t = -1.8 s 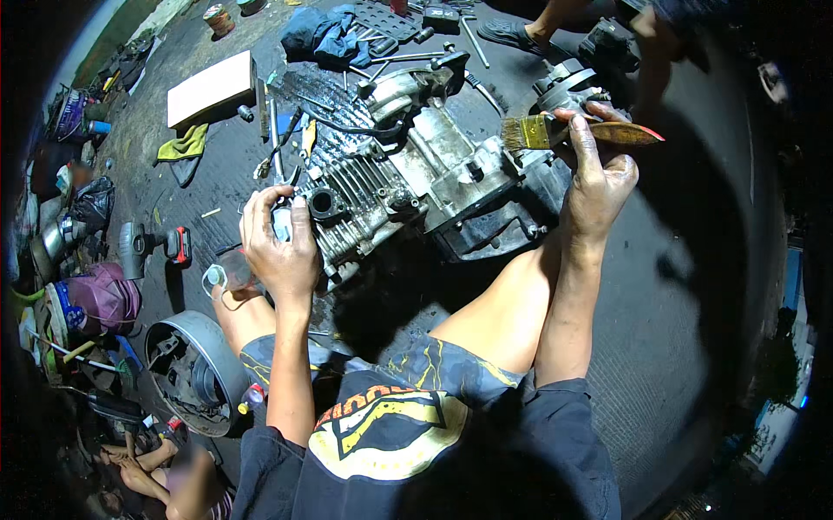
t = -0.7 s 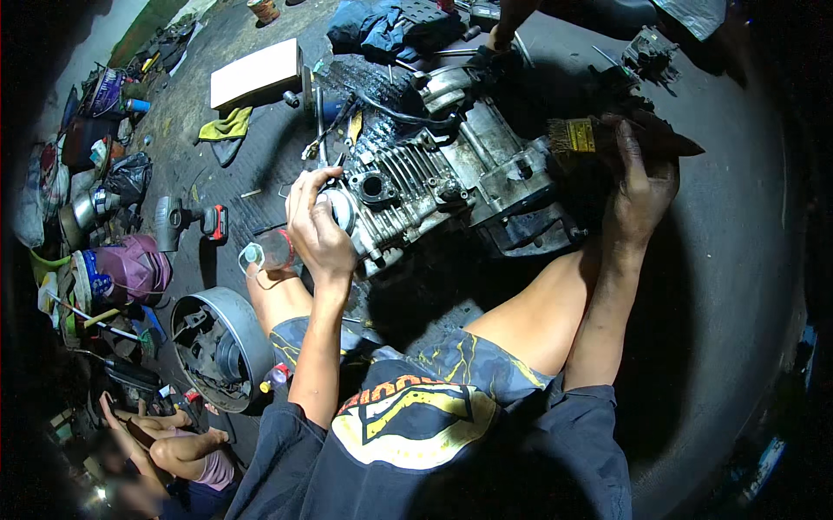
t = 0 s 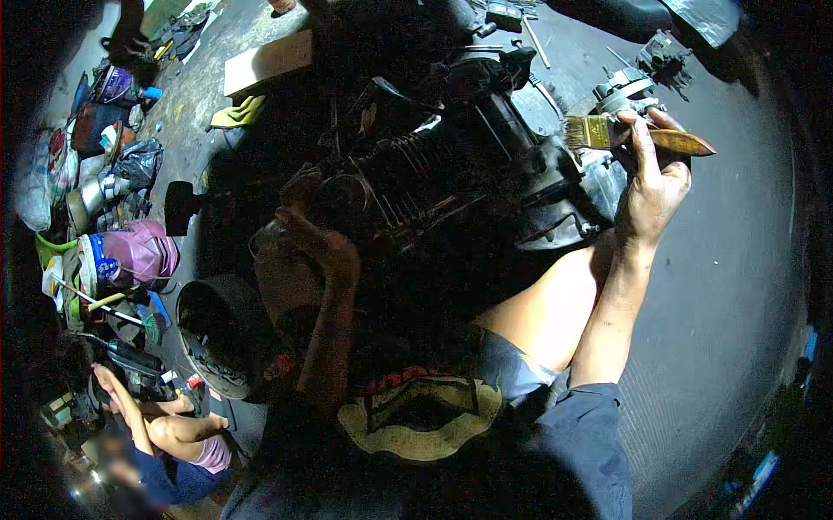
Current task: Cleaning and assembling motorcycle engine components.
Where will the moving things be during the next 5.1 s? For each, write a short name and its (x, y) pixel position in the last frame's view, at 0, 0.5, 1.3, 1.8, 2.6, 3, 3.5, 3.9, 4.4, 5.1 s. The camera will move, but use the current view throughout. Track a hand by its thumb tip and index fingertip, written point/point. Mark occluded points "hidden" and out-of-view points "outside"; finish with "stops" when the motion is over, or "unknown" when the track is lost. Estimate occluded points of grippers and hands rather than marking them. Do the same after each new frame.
paintbrush with red-tipped wooden handle: (636, 135) (641, 138) (639, 140) (639, 140) (643, 134) (604, 111) (644, 138) (630, 130) (632, 129) (621, 123)
left hand: (329, 208)/(294, 195) (278, 202)/(325, 170) (284, 196)/(330, 173) (286, 195)/(331, 175) (291, 193)/(334, 174) (303, 189)/(342, 173) (311, 183)/(344, 170) stops
right hand: (637, 121)/(645, 108) (644, 127)/(650, 113) (639, 128)/(646, 111) (642, 129)/(647, 114) (642, 123)/(653, 109) (595, 113)/(603, 94) (638, 127)/(647, 126) (615, 133)/(621, 125) (622, 140)/(629, 128) (623, 137)/(620, 117)

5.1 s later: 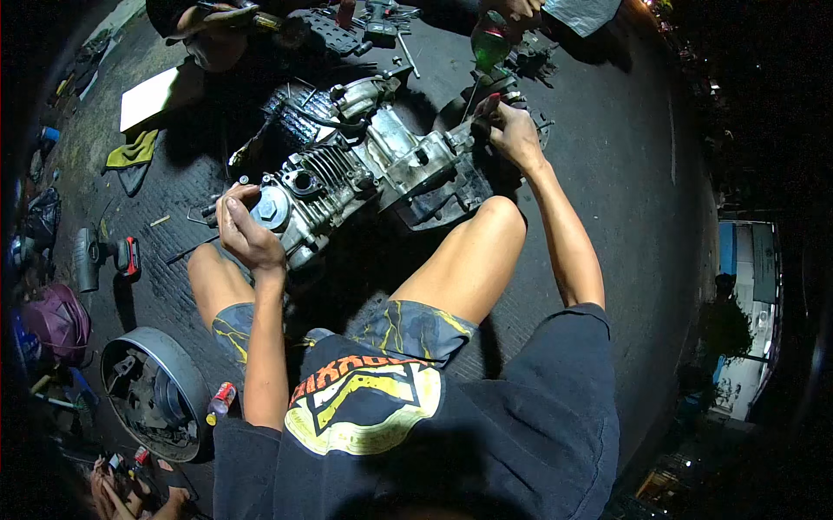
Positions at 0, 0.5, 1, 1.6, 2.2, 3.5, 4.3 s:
paintbrush with red-tipped wooden handle: (484, 113) (507, 104) (492, 112) (496, 109) (456, 143) (421, 142) (480, 91)
left hand: (228, 200)/(253, 191) (227, 200)/(250, 190) (230, 198)/(254, 189) (231, 196)/(256, 189) (234, 196)/(258, 190) (249, 196)/(266, 192) (237, 198)/(259, 194)
right hand: (486, 124)/(483, 109) (492, 115)/(497, 105) (488, 129)/(483, 111) (488, 130)/(492, 117) (454, 161)/(448, 145) (424, 147)/(428, 119) (473, 98)/(487, 87)

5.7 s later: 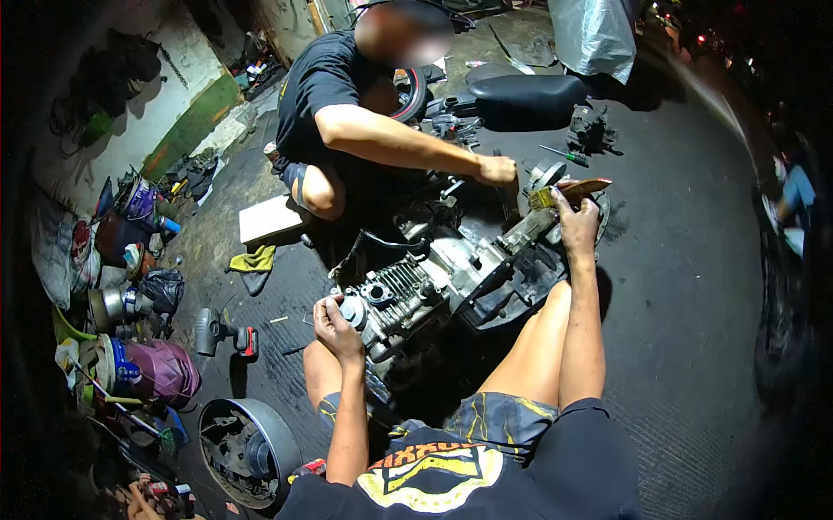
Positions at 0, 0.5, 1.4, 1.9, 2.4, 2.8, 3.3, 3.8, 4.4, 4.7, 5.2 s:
paintbrush with red-tipped wooden handle: (565, 192) (563, 192) (564, 191) (567, 191) (602, 194) (583, 192) (600, 163) (577, 192) (529, 222) (542, 198) (548, 204)
right hand: (554, 191)/(556, 187) (549, 192)/(555, 188) (551, 194)/(556, 188) (553, 191)/(557, 185) (590, 192)/(596, 189) (567, 194)/(571, 186) (588, 171)/(590, 160) (575, 201)/(566, 192) (539, 231)/(539, 218) (541, 214)/(543, 201) (553, 221)/(548, 211)

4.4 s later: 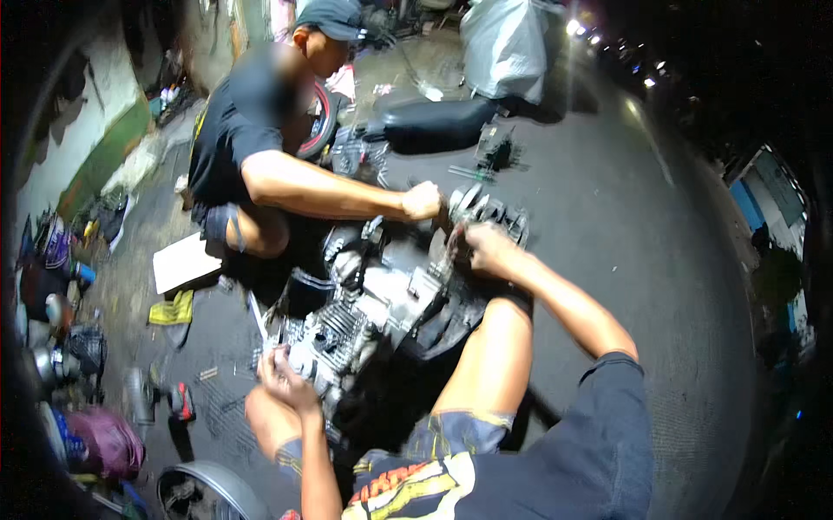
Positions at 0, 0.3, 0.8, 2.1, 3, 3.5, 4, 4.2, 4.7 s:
paintbrush with red-tipped wooden handle: (457, 242) (468, 218) (475, 223) (491, 215) (489, 218) (474, 223) (462, 220) (481, 206) (476, 224)
right hand: (468, 250)/(466, 237) (469, 233)/(470, 220) (480, 239)/(475, 229) (496, 229)/(492, 219) (490, 228)/(489, 218) (472, 232)/(478, 225) (461, 237)/(459, 225) (478, 223)/(479, 215) (472, 241)/(466, 234)

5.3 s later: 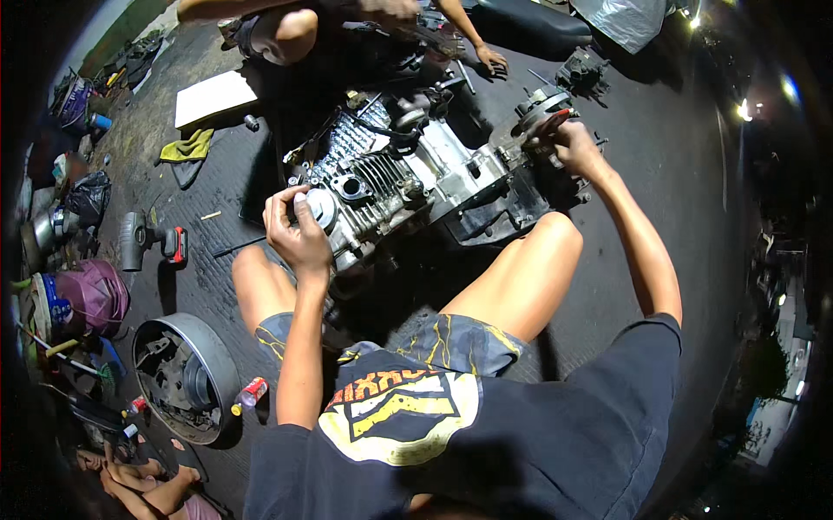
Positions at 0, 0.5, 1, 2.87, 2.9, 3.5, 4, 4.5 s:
paintbrush with red-tipped wooden handle: (548, 129) (553, 136) (539, 168) hidden hidden hidden hidden (537, 133)
left hand: (298, 195)/(304, 192) (294, 198)/(300, 195) (298, 198)/(305, 193) (324, 174)/(325, 177) (325, 175)/(325, 177) (320, 178)/(317, 180) (324, 173)/(321, 176) (290, 202)/(301, 200)
right hand: (550, 147)/(538, 133) (539, 153)/(540, 142) (531, 171)/(531, 161) (483, 114)/(487, 103) (492, 116)/(496, 105) (464, 90)/(463, 80) (380, 74)/(380, 62) (535, 139)/(543, 135)

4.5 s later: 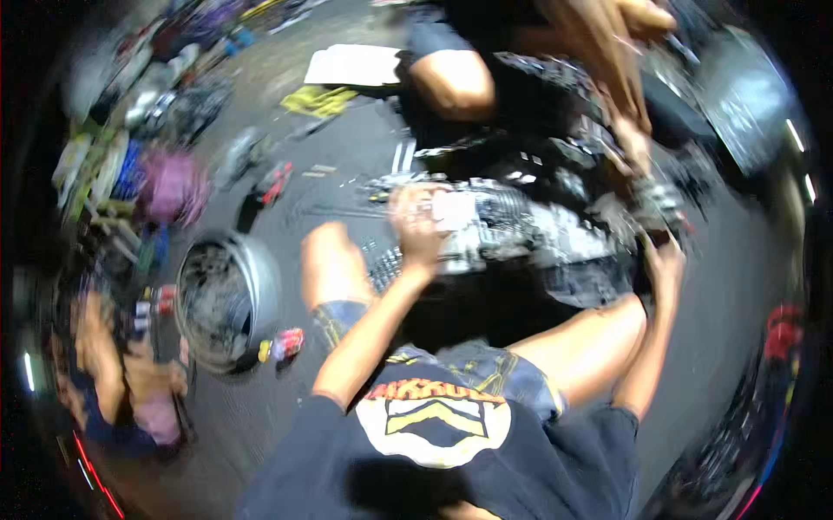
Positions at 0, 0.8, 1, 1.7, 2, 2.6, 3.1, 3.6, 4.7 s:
paintbrush with red-tipped wooden handle: (657, 234) (685, 231) (666, 231) (670, 235) (670, 221) (678, 223) (693, 234) (715, 304) (684, 286)
right hand: (654, 239)/(661, 239) (673, 246)/(682, 234) (658, 250)/(662, 233) (672, 253)/(671, 234) (666, 241)/(670, 222) (673, 240)/(681, 230) (682, 237)/(692, 244) (708, 284)/(710, 285) (669, 272)/(676, 270)

